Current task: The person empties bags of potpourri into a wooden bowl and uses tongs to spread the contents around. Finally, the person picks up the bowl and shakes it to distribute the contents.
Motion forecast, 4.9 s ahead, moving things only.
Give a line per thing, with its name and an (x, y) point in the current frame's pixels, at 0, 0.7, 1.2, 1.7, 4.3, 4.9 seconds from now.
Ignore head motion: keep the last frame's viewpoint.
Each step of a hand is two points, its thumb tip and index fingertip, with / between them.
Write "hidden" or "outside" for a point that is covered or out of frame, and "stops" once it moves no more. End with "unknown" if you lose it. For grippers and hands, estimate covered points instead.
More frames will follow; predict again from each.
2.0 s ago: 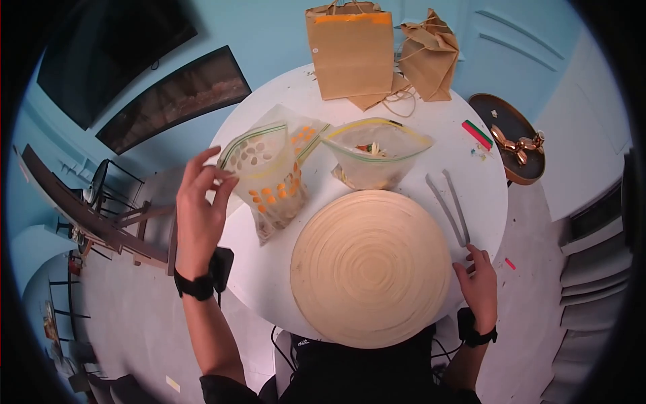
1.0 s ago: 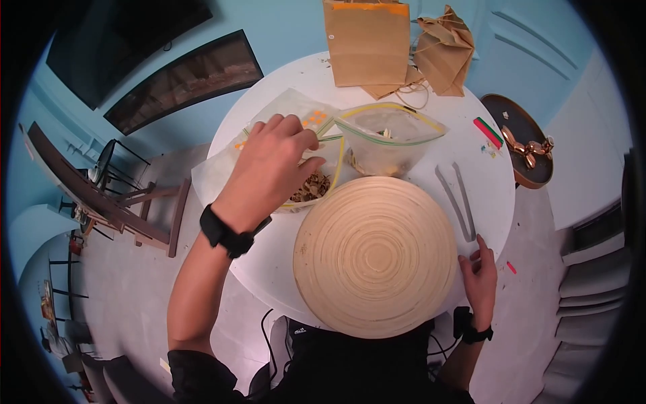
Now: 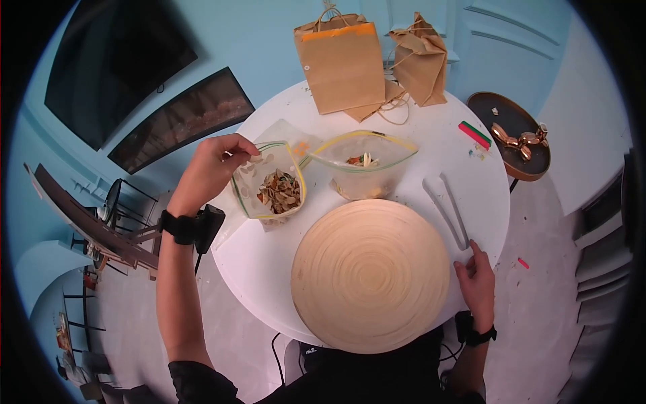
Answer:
zip bag with orange dots: (271, 184) (286, 178) (280, 176) (283, 172) (271, 219) (271, 219)
plain frosted zip bag: (363, 165) (363, 165) (363, 165) (363, 165) (365, 142) (441, 210)
left hand: (246, 157)/(253, 155) (326, 210)/(309, 202) (256, 159)/(251, 158) (271, 174)/(267, 170) (338, 108)/(333, 100) (408, 163)/(397, 150)

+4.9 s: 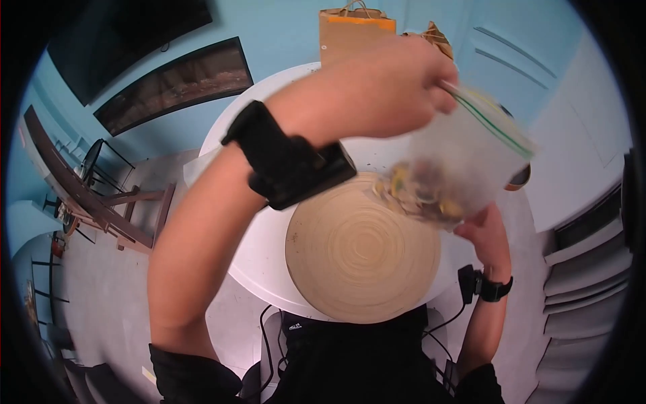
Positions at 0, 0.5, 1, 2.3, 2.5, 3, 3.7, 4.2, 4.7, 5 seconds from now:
plain frosted zip bag: (454, 162) (432, 228) (378, 253) (379, 220) (380, 216) (386, 203) (380, 200) (382, 195) (384, 185) (387, 180)
left hand: (448, 100)/(436, 96) (410, 180)/(402, 185) (341, 223)/(335, 211) (328, 207)/(335, 194) (338, 220)/(338, 203) (336, 166)/(332, 173) (326, 153)/(328, 159) (323, 154)/(328, 152) (342, 208)/(330, 183) (349, 212)/(343, 184)
right hand: (447, 230)/(462, 176) (434, 267)/(433, 244) (414, 262)/(415, 250) (429, 207)/(424, 200) (431, 194)/(422, 184) (432, 233)/(429, 173) (426, 208)/(422, 197) (438, 195)/(429, 187) (447, 183)/(436, 173) (454, 179)/(441, 172)

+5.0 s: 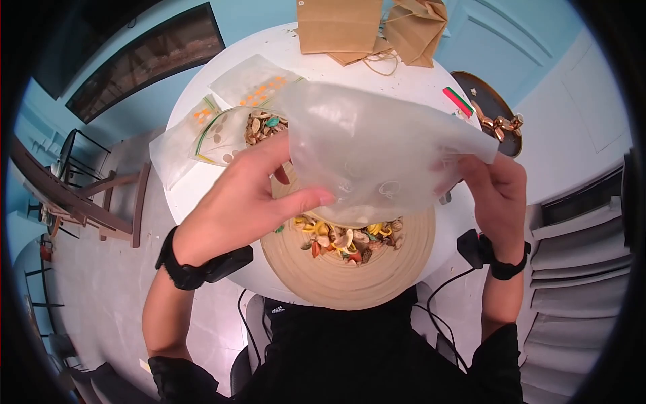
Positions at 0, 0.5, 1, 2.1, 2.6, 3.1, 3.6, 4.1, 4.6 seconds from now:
zip bag with orange dots: (237, 134) (237, 134) (237, 134) (237, 134) (237, 134) (250, 104) (233, 99) (208, 108) (125, 224)
plain frosted zip bag: (376, 151) (409, 115) (406, 130) (421, 52) (330, 90) stops
left hand: (328, 197)/(319, 159) (325, 195)/(320, 172) (315, 186)/(305, 186) (255, 210)/(260, 196) (223, 178)/(213, 142) (217, 90)/(207, 89) (197, 102)/(191, 96) (181, 100)/(161, 64) (170, 201)/(219, 187)
right hand: (464, 158)/(446, 147) (496, 133)/(467, 127) (489, 138)/(464, 136) (463, 96)/(458, 90) (429, 188)/(423, 146) (416, 169)/(407, 156) (383, 133)/(366, 115) (226, 71)/(245, 64) (174, 81)/(201, 94)

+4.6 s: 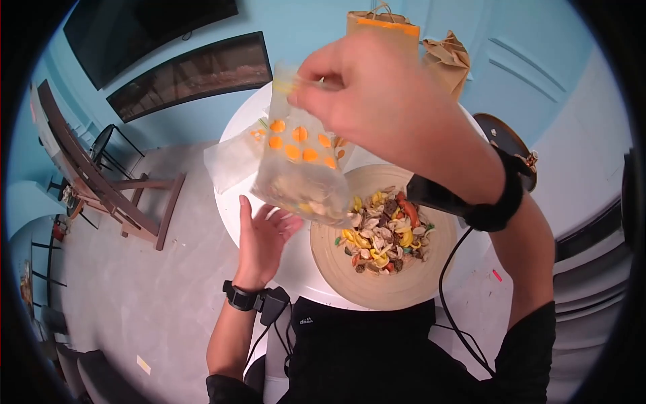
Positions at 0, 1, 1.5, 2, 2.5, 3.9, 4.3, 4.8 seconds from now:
zip bag with orange dots: (303, 157) (335, 205) (371, 195) (384, 173) (395, 170) (395, 167) (391, 165) (388, 166)
left hand: (240, 193)/(280, 192) (293, 185)/(292, 175) (352, 173)/(344, 163) (342, 170)/(326, 152) (334, 154)/(334, 155) (379, 217)/(371, 183) (367, 198)/(365, 190) (369, 205)/(365, 195)
right hand: (320, 93)/(330, 106) (395, 234)/(393, 242) (376, 147)/(374, 133) (426, 124)/(422, 136) (452, 129)/(441, 135) (477, 121)/(461, 126) (469, 124)/(455, 128) (440, 142)/(429, 143)

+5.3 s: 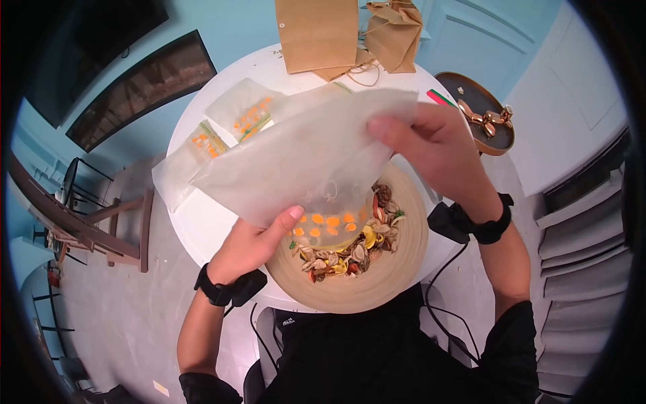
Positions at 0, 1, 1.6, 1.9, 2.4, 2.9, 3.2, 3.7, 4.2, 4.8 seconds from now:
zip bag with orange dots: (315, 167) (308, 154) (318, 135) (322, 139) (340, 151) (348, 158) (345, 145) (348, 145) (342, 127) (322, 106)
left hand: (302, 213)/(301, 197) (300, 217)/(299, 194) (274, 193)/(278, 186) (294, 192)/(295, 186) (304, 183)/(303, 172) (304, 180)/(295, 177) (308, 178)/(305, 174) (319, 171)/(307, 155) (305, 164)/(298, 150) (293, 157)/(288, 147)
right hand: (371, 125)/(358, 129) (401, 89)/(382, 95) (420, 76)/(396, 82) (420, 76)/(392, 83) (435, 84)/(405, 92) (421, 98)/(402, 93) (425, 91)/(406, 91) (423, 78)/(400, 74) (403, 74)/(385, 74) (377, 63)/(369, 69)

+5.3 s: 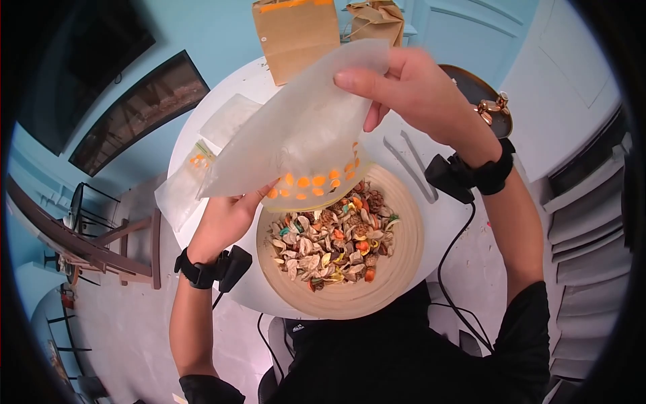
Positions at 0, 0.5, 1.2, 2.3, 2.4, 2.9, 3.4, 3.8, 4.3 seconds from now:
zip bag with orange dots: (301, 129) (299, 143) (306, 151) (295, 97) (295, 94) (235, 163) (227, 213) (221, 233) (207, 224)
metal tongs: (414, 166) (414, 166) (414, 166) (414, 166) (414, 166) (414, 166) (414, 166) (407, 162) (470, 172)
left hand: (273, 181)/(273, 168) (270, 176)/(268, 166) (261, 176)/(266, 170) (281, 212)/(272, 171) (275, 197)/(274, 170) (205, 183)/(200, 184) (201, 235)/(196, 237) (196, 264)/(188, 260) (196, 262)/(190, 238)
right hand: (337, 79)/(336, 89) (338, 89)/(349, 100) (347, 98)/(346, 104) (326, 35)/(326, 56) (326, 34)/(326, 56) (418, 128)/(402, 124) (434, 207)/(452, 180) (421, 195)/(435, 177) (483, 209)/(474, 204)

